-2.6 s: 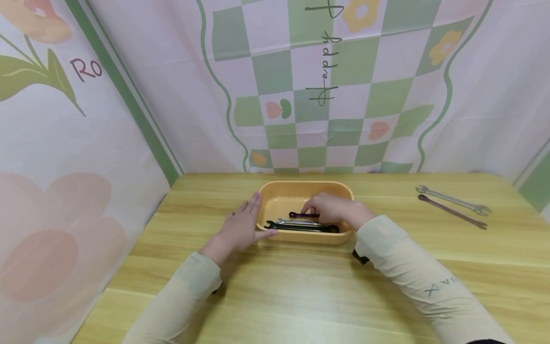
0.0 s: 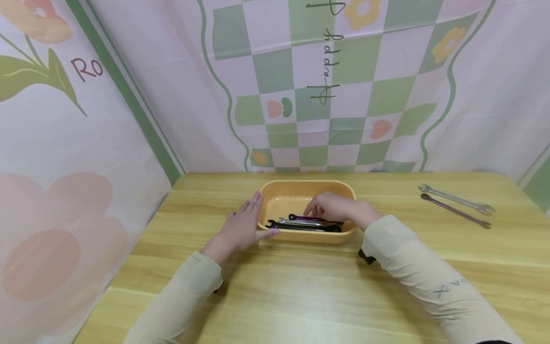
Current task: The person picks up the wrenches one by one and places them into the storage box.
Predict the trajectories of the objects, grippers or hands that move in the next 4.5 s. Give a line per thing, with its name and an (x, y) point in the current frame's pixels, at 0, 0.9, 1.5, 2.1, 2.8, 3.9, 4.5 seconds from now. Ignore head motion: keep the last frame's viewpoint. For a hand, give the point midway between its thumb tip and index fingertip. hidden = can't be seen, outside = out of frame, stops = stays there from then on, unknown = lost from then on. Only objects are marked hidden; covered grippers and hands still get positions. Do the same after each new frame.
right hand: (325, 214) (323, 215) (333, 210) (346, 205) (375, 199) (413, 199) (437, 199)

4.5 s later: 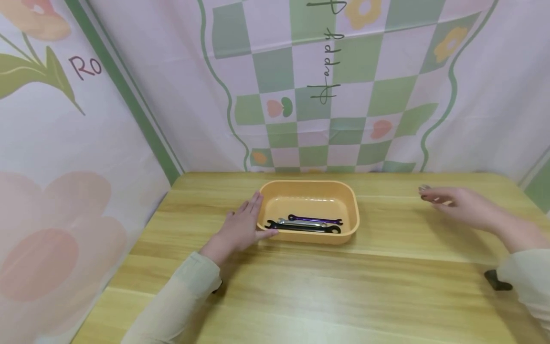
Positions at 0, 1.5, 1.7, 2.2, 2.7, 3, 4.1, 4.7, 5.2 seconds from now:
right hand: (438, 200) (459, 203) (459, 204) (462, 206) (462, 207) stops

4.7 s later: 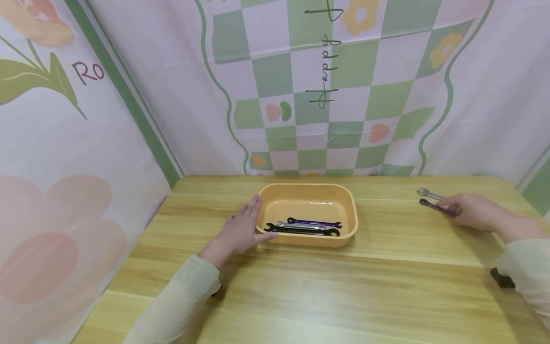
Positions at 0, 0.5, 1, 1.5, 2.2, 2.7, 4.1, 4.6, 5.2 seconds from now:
reddish-purple combination wrench: (452, 213) (451, 214) (451, 208) (448, 208) (432, 203) (419, 202) (386, 195) (370, 196) (355, 196)
right hand: (460, 212) (459, 213) (458, 209) (459, 208) (439, 203) (426, 204) (394, 197) (378, 197) (363, 196)

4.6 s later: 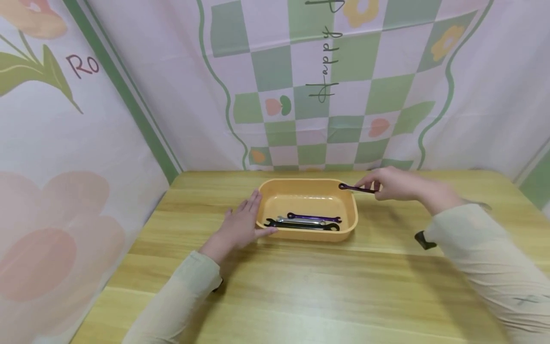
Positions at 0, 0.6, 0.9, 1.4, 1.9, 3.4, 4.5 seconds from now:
reddish-purple combination wrench: (370, 191) (355, 191) (350, 190) (342, 193) (331, 192) (308, 204) (304, 208)
right hand: (378, 192) (363, 192) (358, 192) (350, 194) (340, 193) (315, 207) (308, 210)

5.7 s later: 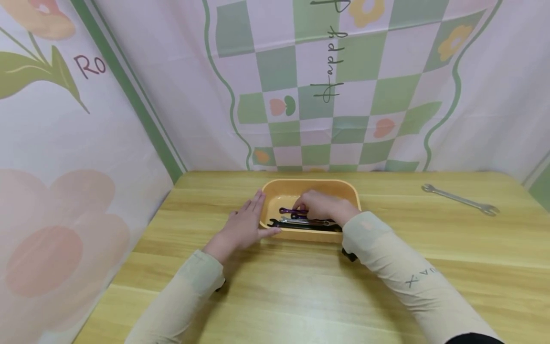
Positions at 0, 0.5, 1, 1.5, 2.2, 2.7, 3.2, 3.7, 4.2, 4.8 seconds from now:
right hand: (313, 214) (312, 215) (310, 213) (309, 213) (311, 211) (320, 208) (329, 205) (345, 201) (366, 193) (394, 184)

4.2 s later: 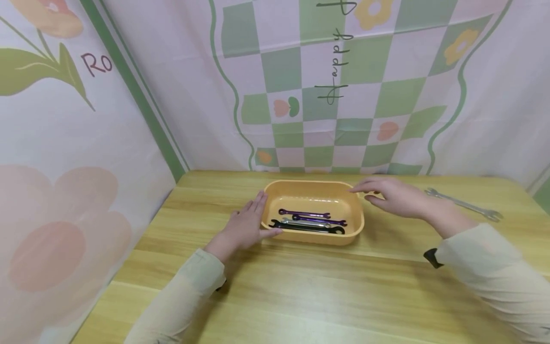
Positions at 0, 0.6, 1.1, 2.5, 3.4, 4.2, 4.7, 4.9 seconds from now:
right hand: (369, 195) (398, 187) (417, 184) (467, 195) (468, 195) (465, 197) stops

